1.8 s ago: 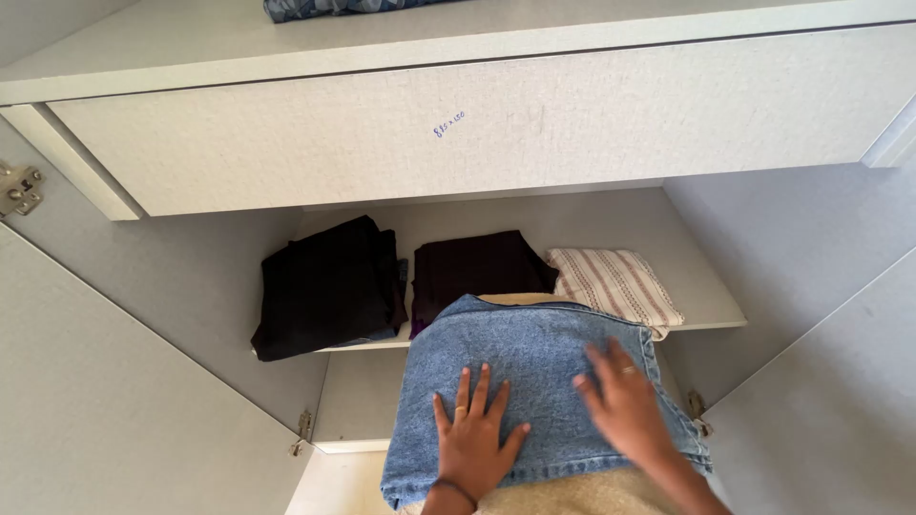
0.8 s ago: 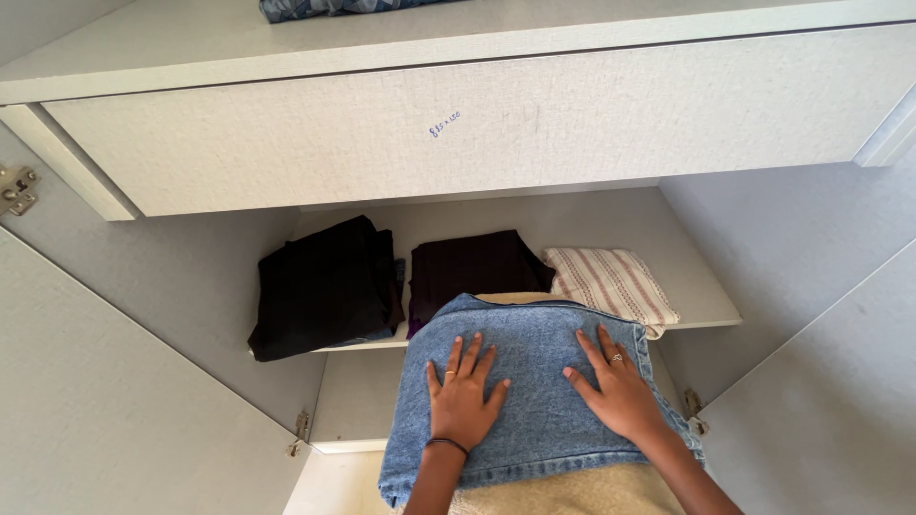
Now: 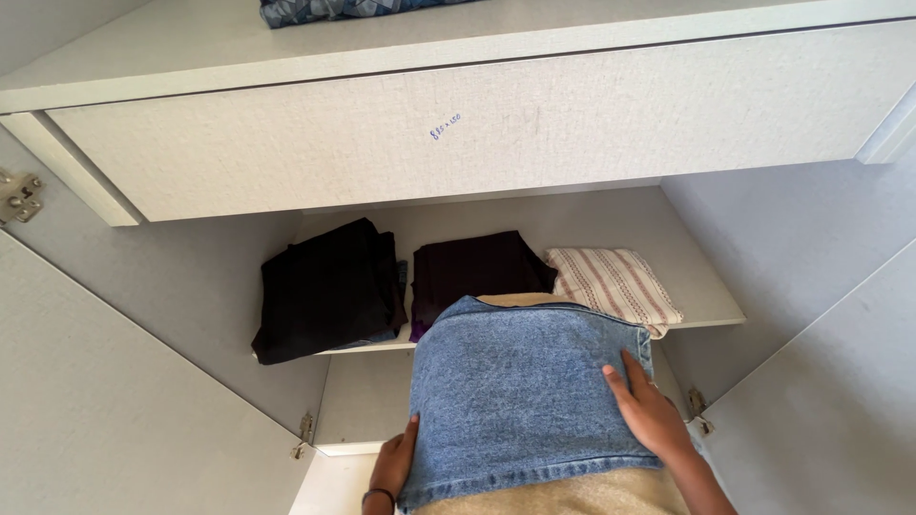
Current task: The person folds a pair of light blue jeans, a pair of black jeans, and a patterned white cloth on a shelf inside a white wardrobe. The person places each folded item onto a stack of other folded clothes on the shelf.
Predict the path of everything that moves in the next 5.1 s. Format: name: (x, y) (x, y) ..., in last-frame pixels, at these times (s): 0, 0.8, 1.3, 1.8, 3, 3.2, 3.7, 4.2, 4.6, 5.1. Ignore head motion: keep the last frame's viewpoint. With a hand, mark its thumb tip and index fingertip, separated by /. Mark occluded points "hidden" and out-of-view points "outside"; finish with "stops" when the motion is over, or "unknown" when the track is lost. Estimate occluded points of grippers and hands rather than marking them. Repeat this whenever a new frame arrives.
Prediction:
light blue jeans: (532, 399) (532, 397) (516, 387) (568, 381) (568, 396) (570, 397) (567, 399) (579, 395) (569, 387) (570, 388)
left hand: (413, 416)/(416, 443) (370, 372)/(374, 373) (375, 328)/(391, 322) (637, 345)/(606, 327) (631, 483)/(629, 459) (631, 478)/(631, 451) (526, 357)/(513, 324) (531, 353)/(495, 318) (581, 432)/(542, 385) (542, 451)/(497, 401)
right hand: (607, 369)/(627, 347) (678, 377)/(673, 393) (630, 379)/(629, 371) (648, 385)/(631, 376) (618, 348)/(618, 313) (553, 351)/(561, 313) (570, 329)/(574, 301) (606, 350)/(630, 316) (619, 411)/(639, 372) (649, 399)/(649, 414)

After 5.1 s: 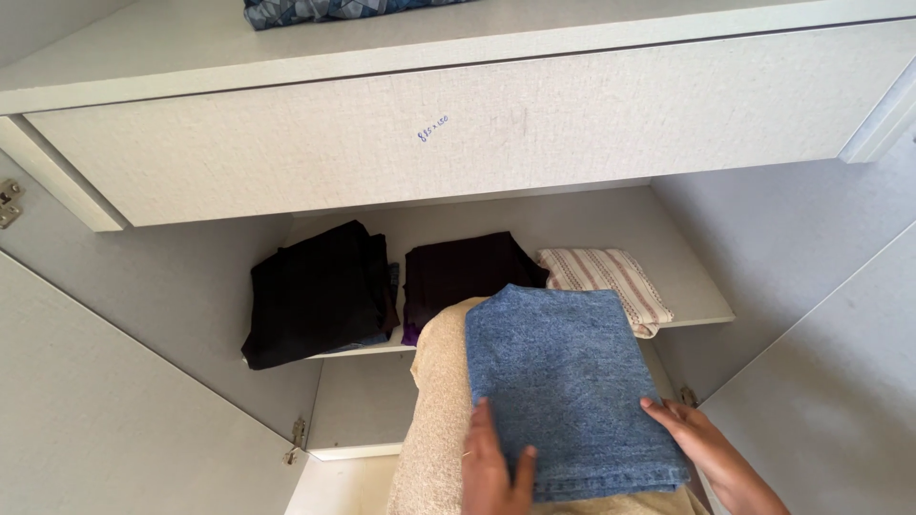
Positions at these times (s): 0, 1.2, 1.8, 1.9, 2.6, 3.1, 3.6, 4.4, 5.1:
light blue jeans: (564, 392) (593, 381) (546, 383) (547, 386) (544, 376) (544, 378) (543, 396) (543, 406) (540, 392)
left hand: (536, 456)/(490, 404) (461, 412)/(527, 392) (468, 361)/(472, 363) (456, 366)/(460, 374) (543, 351)/(529, 324) (521, 327)/(509, 299) (508, 343)/(491, 311) (506, 374)/(488, 334) (459, 427)/(440, 403)
right hand: (645, 402)/(646, 418) (649, 398)/(642, 378) (613, 350)/(613, 347) (619, 346)/(616, 344) (550, 359)/(549, 323) (547, 326)/(556, 292) (556, 353)/(569, 311) (564, 363)/(581, 322) (549, 433)/(562, 382)

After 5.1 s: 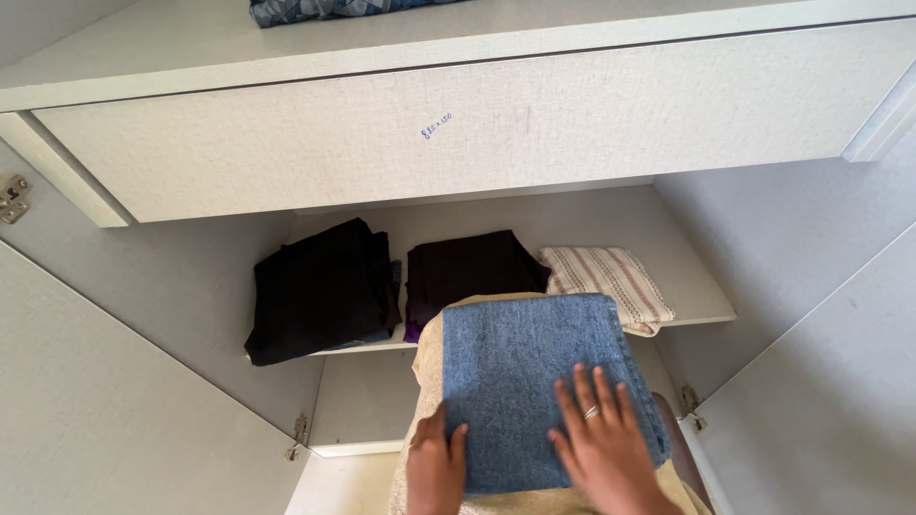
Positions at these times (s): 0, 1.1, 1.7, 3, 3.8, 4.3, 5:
light blue jeans: (541, 392) (551, 345) (542, 394) (533, 436) (540, 425) stops
left hand: (460, 426)/(442, 403) (474, 427)/(530, 389) (418, 355)/(467, 351) (423, 375)/(441, 379) (444, 381)/(453, 387) (478, 394)/(455, 374) (507, 412)/(490, 363)
right hand: (550, 433)/(564, 382) (638, 318)/(650, 298) (680, 441)/(683, 412) (558, 358)/(572, 351) (575, 344)/(596, 328) (513, 440)/(517, 392) (529, 410)/(536, 408)

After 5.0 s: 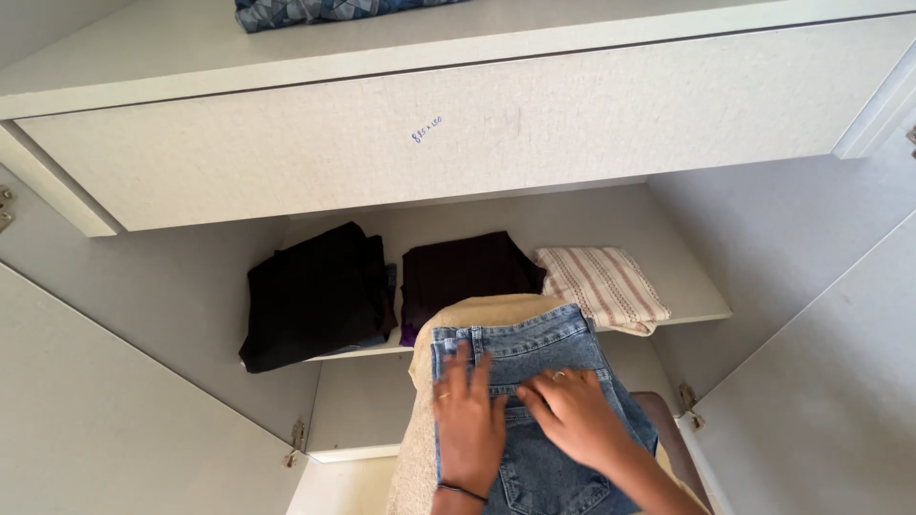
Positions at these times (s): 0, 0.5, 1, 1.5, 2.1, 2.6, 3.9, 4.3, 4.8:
light blue jeans: (532, 415) (533, 415) (536, 413) (532, 410) (535, 415) (541, 436) stops
left hand: (502, 398)/(485, 350) (502, 398)/(502, 384) (512, 399)/(504, 400) (511, 399)/(500, 398) (499, 401)/(490, 369) (487, 406)/(438, 383) (482, 418)/(454, 433) (479, 416)/(444, 421) (477, 409)/(446, 419)
right hand: (524, 396)/(531, 394) (501, 388)/(551, 411) (508, 398)/(553, 414) (537, 404)/(538, 393) (557, 396)/(547, 373) (574, 393)/(610, 351) (588, 397)/(628, 410) stops

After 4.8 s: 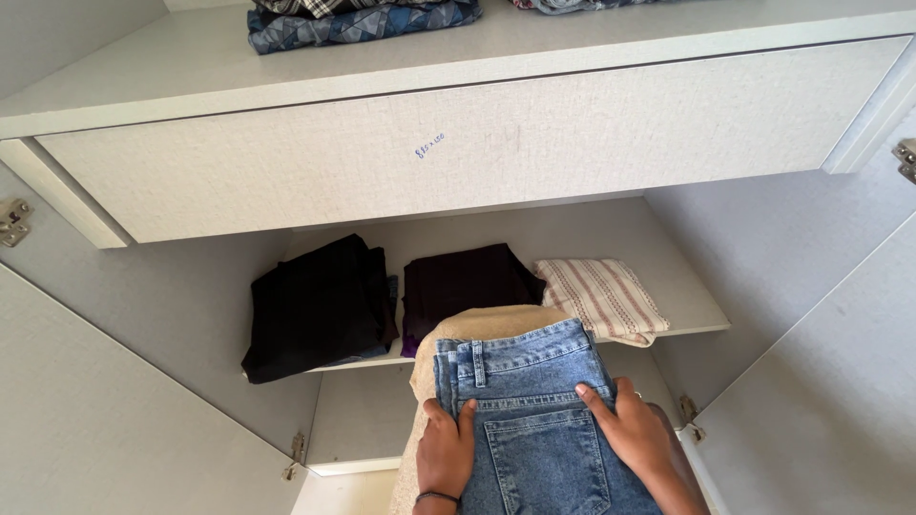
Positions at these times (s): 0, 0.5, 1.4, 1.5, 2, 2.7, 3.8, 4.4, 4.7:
light blue jeans: (534, 428) (528, 416) (528, 418) (529, 423) (537, 409) (544, 213) outside outside outside
left hand: (471, 402)/(441, 412) (471, 390)/(428, 397) (470, 400)/(435, 397) (473, 407)/(439, 401) (477, 396)/(439, 394) (417, 220)/(396, 191) outside outside outside
right hand: (582, 387)/(609, 400) (576, 377)/(603, 387) (571, 383)/(605, 385) (576, 388)/(606, 387) (595, 381)/(609, 381) (696, 254)/(693, 225) outside outside outside

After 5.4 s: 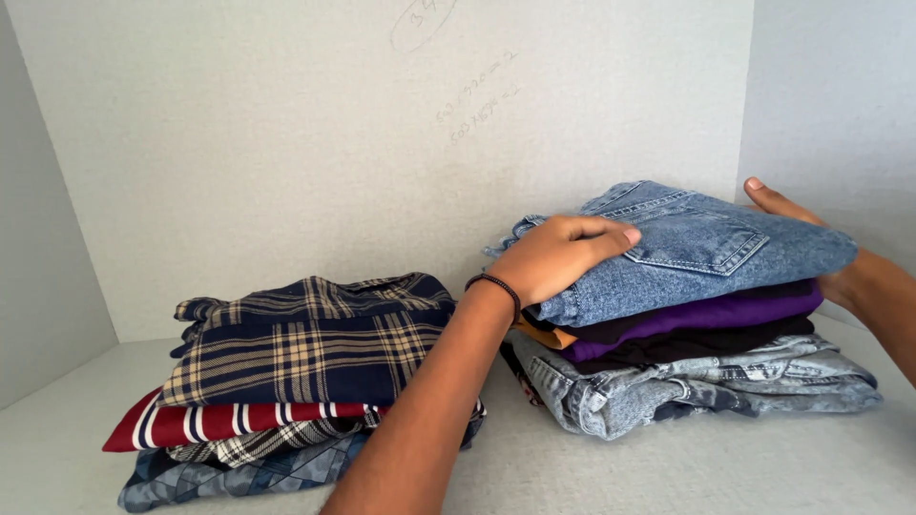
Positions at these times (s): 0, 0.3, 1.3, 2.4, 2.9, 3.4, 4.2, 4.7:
light blue jeans: (670, 252) (673, 253) (638, 256) stops
left hand: (639, 242)/(638, 242) (617, 233)/(595, 265) (595, 221)/(597, 239) (590, 223)/(589, 238) (578, 229)/(583, 237) (582, 228)/(588, 233) (576, 223)/(579, 239) (575, 223)/(582, 230)
right hand: (749, 184)/(721, 234) (738, 198)/(728, 236) (610, 210)/(637, 209) (603, 207)/(608, 203) (597, 207)/(624, 235) (609, 214)/(603, 220) (608, 216)/(634, 203) (619, 205)/(616, 209)

